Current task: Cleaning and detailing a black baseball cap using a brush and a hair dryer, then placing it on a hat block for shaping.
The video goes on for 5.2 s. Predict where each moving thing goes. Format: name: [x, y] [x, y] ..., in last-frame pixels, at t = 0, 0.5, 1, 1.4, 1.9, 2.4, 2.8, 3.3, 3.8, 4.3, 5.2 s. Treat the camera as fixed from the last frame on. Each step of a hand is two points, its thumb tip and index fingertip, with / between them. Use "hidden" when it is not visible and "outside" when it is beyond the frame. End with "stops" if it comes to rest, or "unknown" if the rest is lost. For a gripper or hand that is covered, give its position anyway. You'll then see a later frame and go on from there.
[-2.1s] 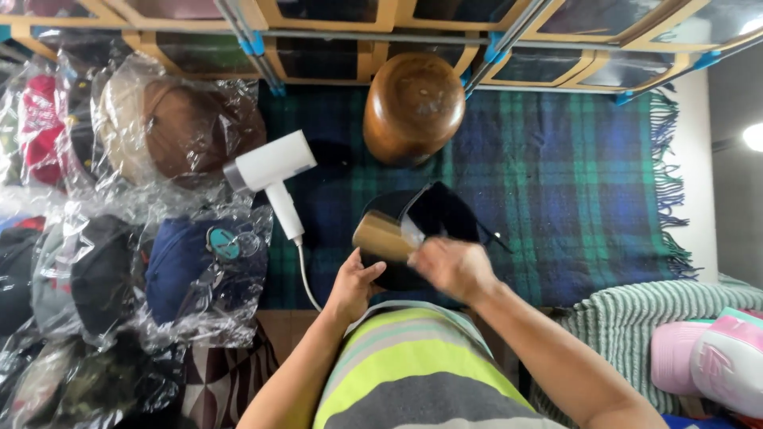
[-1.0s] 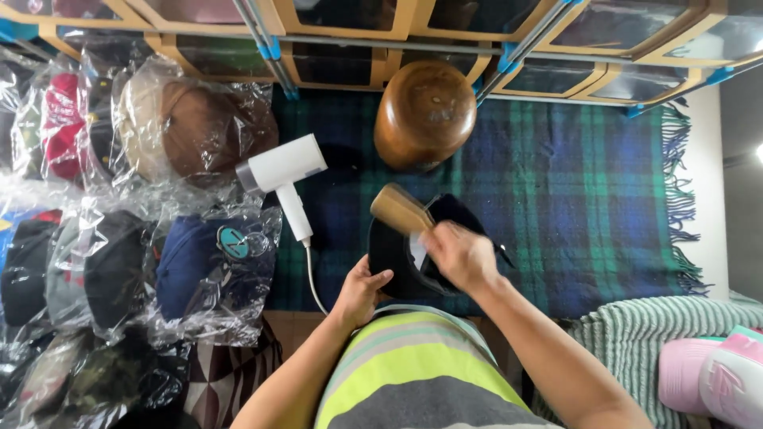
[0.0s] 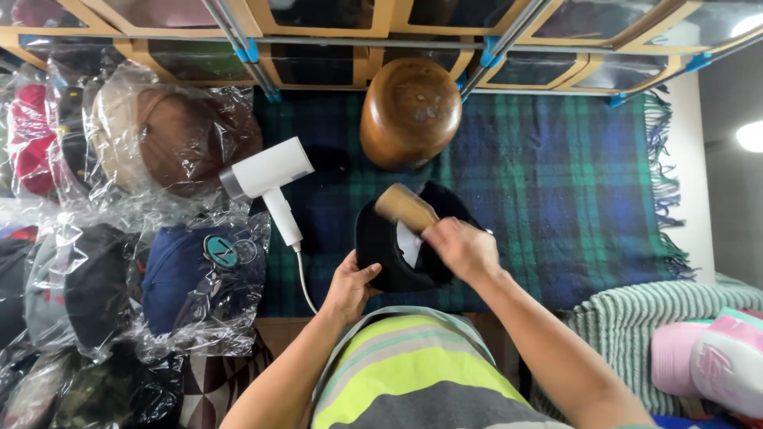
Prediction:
black baseball cap: [415, 238] [418, 229] [415, 242] [424, 233] [398, 240] [405, 241] [371, 217] [371, 205] [371, 197] [365, 195] [375, 208]
wooden hand brush: [411, 212] [385, 258] [405, 219] [386, 242] [426, 209] [437, 223] [456, 189] [407, 257] [443, 232] [463, 218] [464, 199]
left hand: [380, 265]/[375, 255] [378, 268]/[373, 255] [385, 269]/[380, 255] [386, 265]/[381, 253] [383, 270]/[371, 253] [385, 224]/[372, 217] [362, 246]/[355, 242] [356, 244]/[361, 240] [353, 234]/[357, 231] [355, 240]/[357, 236] [352, 242]/[354, 236]
right hand: [425, 232]/[443, 238] [401, 267]/[422, 267] [415, 244]/[438, 251] [404, 255]/[424, 259] [439, 233]/[450, 238] [443, 255]/[457, 251] [459, 221]/[472, 229] [420, 277]/[434, 283] [442, 261]/[457, 265] [464, 242]/[472, 249] [464, 225]/[477, 229]

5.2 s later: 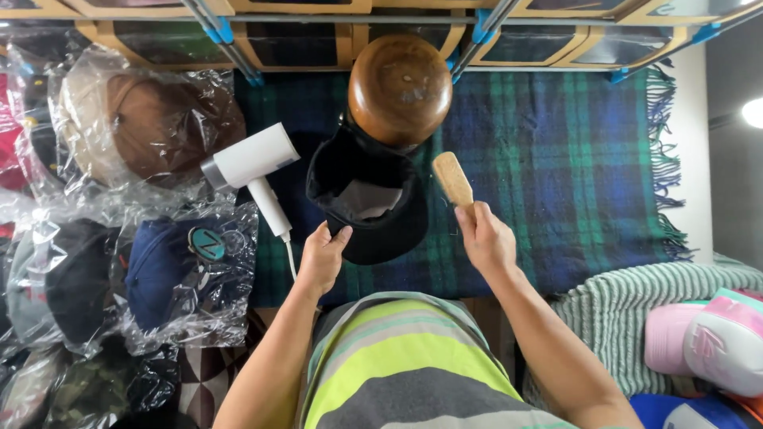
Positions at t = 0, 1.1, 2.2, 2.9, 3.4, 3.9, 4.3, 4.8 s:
black baseball cap: [366, 197] [368, 184] [384, 215] [390, 200] [394, 204] [402, 215] [396, 210] [392, 207]
wooden hand brush: [457, 187] [400, 217] [399, 221] [383, 224] [425, 198] [423, 201] [434, 195] [422, 211]
left hand: [342, 233]/[344, 226] [361, 236]/[363, 226] [354, 238]/[353, 234] [353, 214]/[358, 224] [361, 223]/[362, 228] [365, 231]/[369, 232] [360, 225]/[362, 219] [360, 225]/[360, 223]
right hand: [456, 215]/[470, 218] [414, 244]/[418, 229] [416, 243]/[415, 228] [403, 250]/[396, 234] [437, 226]/[437, 206] [437, 219]/[441, 221] [446, 222]/[443, 210] [443, 235]/[441, 223]

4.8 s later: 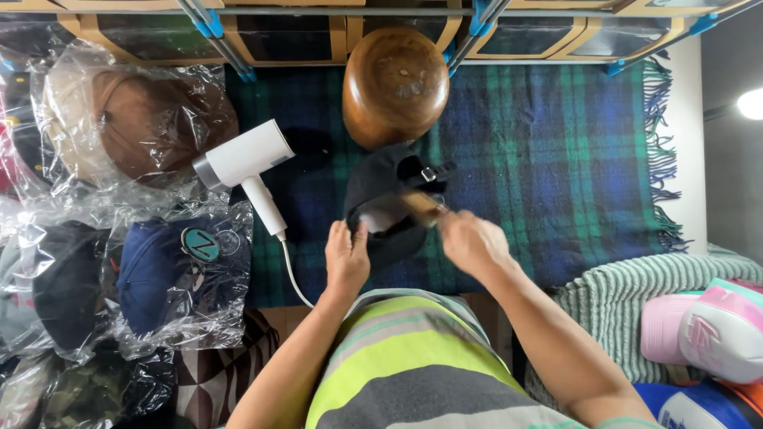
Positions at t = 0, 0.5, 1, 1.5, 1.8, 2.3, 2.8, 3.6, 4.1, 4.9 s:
black baseball cap: [393, 205] [403, 200] [397, 202] [402, 210] [406, 208] [407, 208] [412, 208] [384, 211] [390, 189] [354, 180]
wooden hand brush: [424, 209] [393, 223] [435, 196] [437, 193] [431, 195] [396, 226] [421, 211] [442, 188] [434, 111] [428, 180]
left hand: [362, 223]/[361, 221] [368, 224]/[363, 212] [361, 221]/[359, 210] [367, 222]/[364, 212] [374, 223]/[372, 215] [362, 224]/[354, 199] [366, 223]/[359, 197] [369, 200]/[367, 178] [356, 215]/[339, 187] [331, 208]/[328, 195]
right hand: [446, 233]/[443, 220] [411, 237]/[411, 233] [453, 227]/[450, 210] [448, 219]/[457, 219] [439, 214]/[441, 206] [426, 244]/[420, 241] [431, 223]/[429, 221] [455, 238]/[471, 225] [428, 175]/[437, 166] [434, 216]/[448, 235]

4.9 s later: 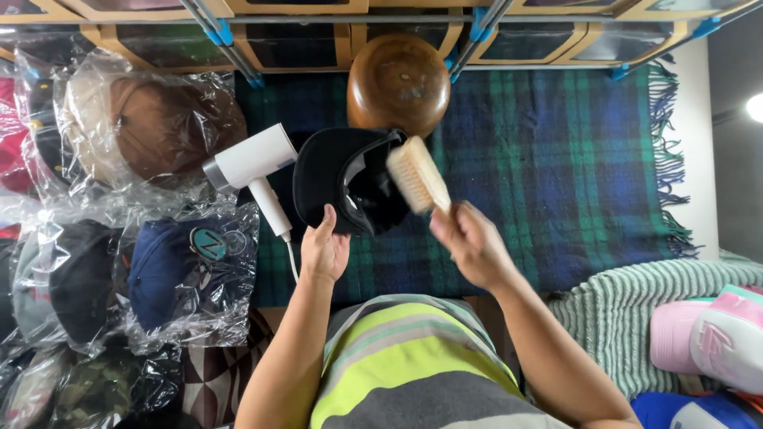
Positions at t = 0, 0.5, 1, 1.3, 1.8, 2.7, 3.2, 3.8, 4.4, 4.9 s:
black baseball cap: [353, 181] [367, 181] [385, 180] [384, 179] [383, 186] [396, 187] [387, 189] [375, 181] stops
wooden hand brush: [423, 180] [383, 209] [390, 215] [387, 221] [424, 216] [447, 198] [411, 209] [395, 227] [426, 215] [392, 229]
left hand: [331, 209]/[328, 196] [324, 200]/[328, 190] [338, 199]/[342, 185] [338, 200]/[341, 188] [340, 217]/[342, 205] [350, 207]/[357, 196] [343, 214]/[349, 202] [330, 199]/[335, 184] [333, 219]/[338, 208] [331, 217]/[334, 208]
right hand: [429, 215]/[444, 234] [400, 232]/[396, 253] [405, 248]/[406, 234] [407, 256]/[404, 241] [438, 245]/[439, 232] [454, 231]/[460, 208] [422, 247]/[423, 230] [412, 254]/[411, 238] [440, 250]/[442, 237] [410, 267]/[409, 253]

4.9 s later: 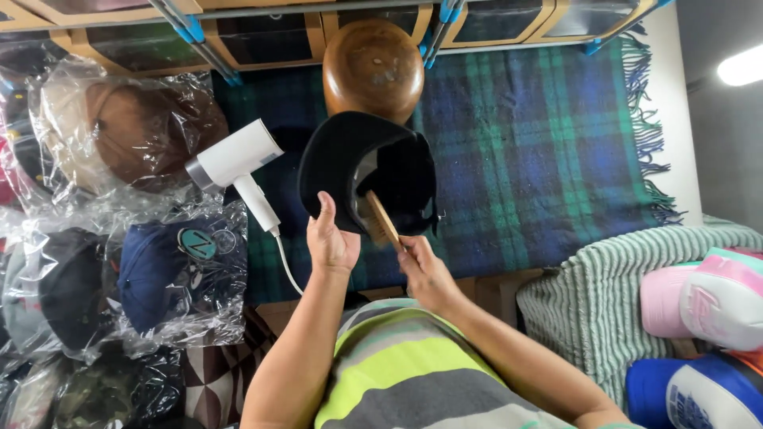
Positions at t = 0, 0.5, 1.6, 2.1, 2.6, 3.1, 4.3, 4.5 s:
wooden hand brush: [381, 219] [379, 208] [376, 211] [379, 211] [406, 211] [377, 187] [386, 185] [381, 248]
left hand: [321, 212]/[324, 203] [326, 208]/[333, 197] [323, 194]/[330, 188] [322, 189]/[331, 178] [303, 186]/[318, 175] [309, 180]/[336, 168] [370, 131]/[356, 125] [369, 123]/[357, 119]
right hand: [401, 255]/[400, 242] [395, 235]/[393, 223] [396, 245]/[392, 229] [395, 243]/[393, 227] [421, 241]/[417, 226] [395, 219]/[391, 208] [422, 206]/[405, 190] [398, 255]/[391, 246]

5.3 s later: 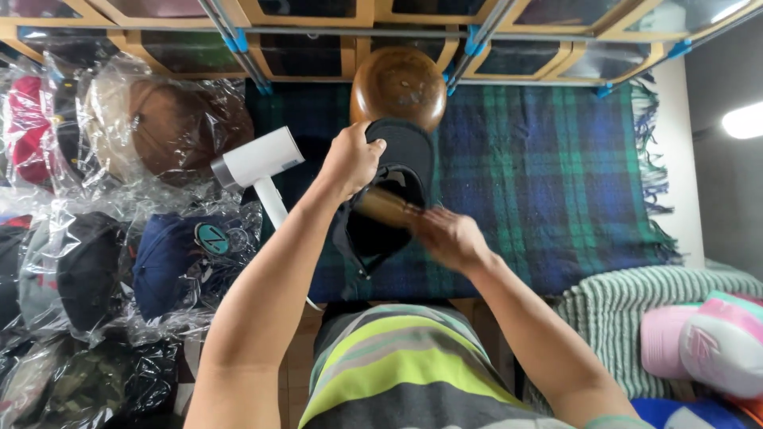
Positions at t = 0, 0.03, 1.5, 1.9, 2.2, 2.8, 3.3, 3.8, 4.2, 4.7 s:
black baseball cap: [386, 197] [384, 197] [386, 190] [396, 191] [388, 188] [386, 180] [390, 184] [392, 180] [373, 163] [383, 188]
wooden hand brush: [389, 209] [401, 193] [380, 247] [383, 230] [382, 246] [417, 182] [393, 247] [397, 193] [410, 218] [389, 209]
left hand: [389, 142]/[379, 127] [390, 142]/[379, 126] [389, 136]/[376, 121] [391, 134]/[383, 122] [387, 130]/[378, 120] [379, 127]/[372, 117] [386, 127]/[374, 116] [388, 125]/[376, 112] [362, 116]/[354, 106] [371, 135]/[364, 129]
right hand: [411, 230]/[410, 229] [412, 229]/[412, 228] [403, 260]/[403, 255] [405, 243]/[398, 238] [391, 257]/[382, 249] [444, 211]/[440, 205] [411, 255]/[413, 252] [420, 215]/[417, 209] [442, 233]/[428, 217] [423, 219]/[405, 218]

